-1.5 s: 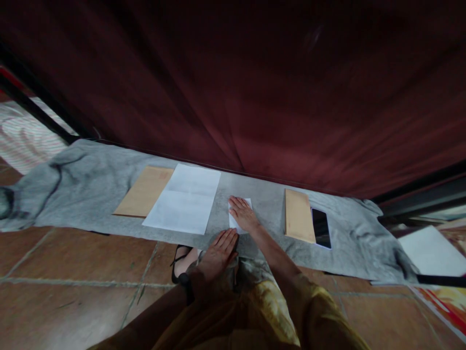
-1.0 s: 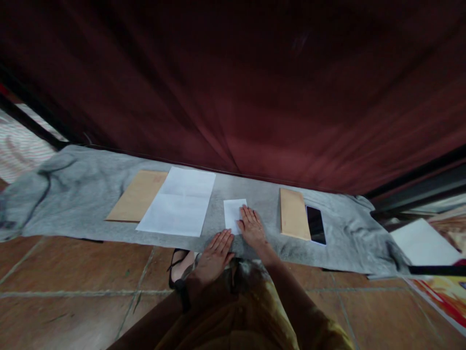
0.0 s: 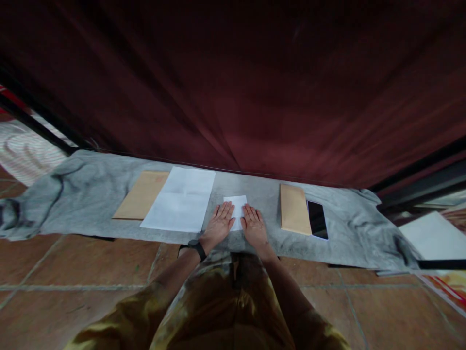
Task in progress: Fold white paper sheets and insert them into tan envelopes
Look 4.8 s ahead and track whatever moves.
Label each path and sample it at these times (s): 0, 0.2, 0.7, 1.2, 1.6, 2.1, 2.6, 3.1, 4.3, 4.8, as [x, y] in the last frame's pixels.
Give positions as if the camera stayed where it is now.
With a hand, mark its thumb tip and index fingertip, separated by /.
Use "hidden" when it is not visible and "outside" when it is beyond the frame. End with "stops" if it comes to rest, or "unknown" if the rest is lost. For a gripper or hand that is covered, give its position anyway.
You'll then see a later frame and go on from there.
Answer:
left hand: [233, 220]/[235, 207] [234, 230]/[239, 219] [233, 245]/[236, 230] [230, 239]/[235, 229] [240, 224]/[241, 213] [235, 245]/[237, 231] [236, 249]/[236, 235] [235, 250]/[236, 234] stops
right hand: [242, 220]/[243, 208] [243, 220]/[243, 208] [243, 220]/[243, 208] [245, 221]/[245, 209] [247, 223]/[246, 211] [242, 226]/[238, 217] [226, 219]/[223, 211] [228, 214]/[225, 204] [252, 227]/[251, 215] [253, 226]/[251, 216]

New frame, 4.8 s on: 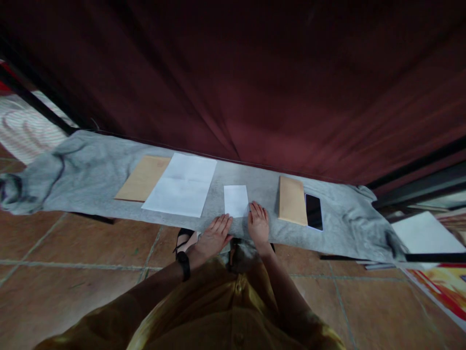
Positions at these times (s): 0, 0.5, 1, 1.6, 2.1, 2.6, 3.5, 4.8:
left hand: [230, 235]/[233, 218] [234, 228]/[234, 216] [234, 227]/[234, 215] [231, 212]/[236, 204] unknown
right hand: [252, 215]/[250, 204] [253, 212]/[249, 209] [249, 210]/[248, 208] [250, 208]/[249, 205] [252, 211]/[252, 206] [251, 212]/[251, 206] [251, 213]/[251, 207] [230, 228]/[232, 213]

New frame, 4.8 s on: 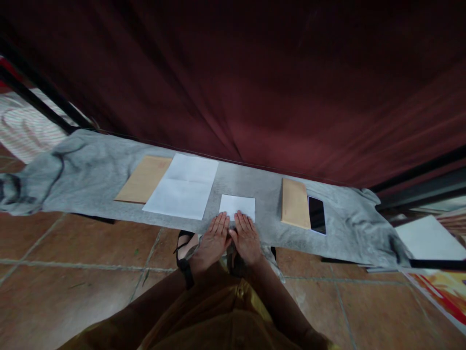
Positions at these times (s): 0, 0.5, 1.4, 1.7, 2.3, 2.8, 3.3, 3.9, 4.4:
left hand: [229, 236]/[229, 219] [234, 223]/[233, 208] [231, 216]/[228, 202] [231, 217]/[230, 202] [227, 222]/[223, 206] [235, 238]/[230, 218] [230, 238]/[225, 218] [235, 222]/[229, 205] [233, 216]/[231, 202]
right hand: [232, 231]/[234, 216] [237, 232]/[241, 217] [236, 212]/[235, 202] [238, 211]/[240, 201] [245, 213]/[249, 201] [245, 213]/[249, 201] [238, 217]/[251, 202] [242, 218]/[252, 204] [244, 218]/[252, 204]

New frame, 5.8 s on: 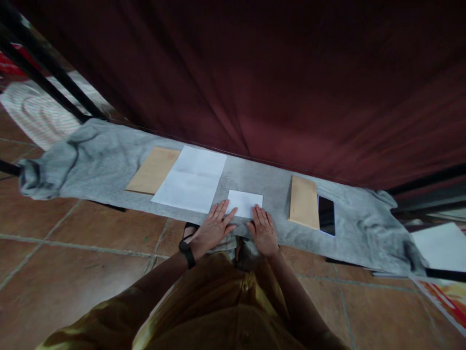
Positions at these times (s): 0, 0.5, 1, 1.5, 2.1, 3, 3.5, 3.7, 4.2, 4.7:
small folded white paper: [245, 204] [244, 204] [245, 204] [245, 207] [249, 210] [251, 205] [250, 205] [250, 204] [250, 204] [258, 203]
left hand: [234, 226]/[236, 209] [234, 225]/[235, 208] [233, 222]/[233, 206] [234, 196]/[232, 198] [238, 200]/[236, 204] [237, 208]/[235, 210] [239, 209]/[236, 210] [239, 209]/[236, 209] [240, 209]/[235, 210] [245, 208]/[241, 209]
right hand: [249, 224]/[252, 209] [259, 208]/[263, 201] [259, 207]/[257, 209] [259, 209]/[256, 208] [263, 205]/[259, 208] [261, 211]/[260, 209] [268, 213]/[269, 205] [249, 221]/[247, 208] [255, 231]/[255, 216] [274, 216]/[275, 210]

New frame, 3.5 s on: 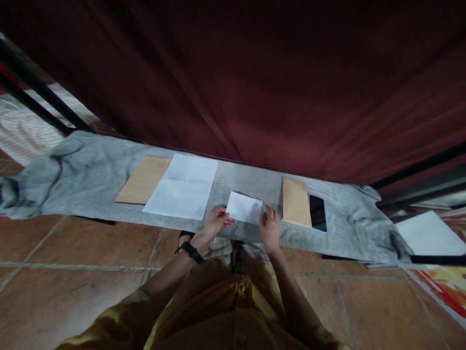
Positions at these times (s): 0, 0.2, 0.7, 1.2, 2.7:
small folded white paper: [244, 208] [244, 208] [243, 207] [251, 205] [256, 205]
left hand: [233, 213]/[230, 215] [233, 213]/[230, 214] [233, 213]/[229, 214] [239, 212]/[235, 213] [145, 195]/[126, 195]
right hand: [261, 215]/[262, 207] [243, 224]/[240, 211] [250, 234]/[249, 219] [268, 218]/[269, 212] [270, 214]/[271, 212]

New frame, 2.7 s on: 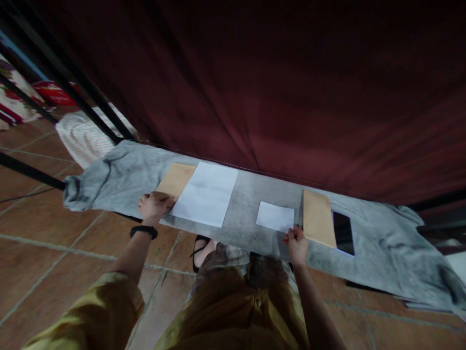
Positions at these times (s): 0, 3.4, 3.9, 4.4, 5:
tan envelope: [174, 185] [175, 182] [181, 185] [189, 190] [197, 203]
left hand: [172, 198]/[157, 197] [174, 196]/[150, 191] unknown

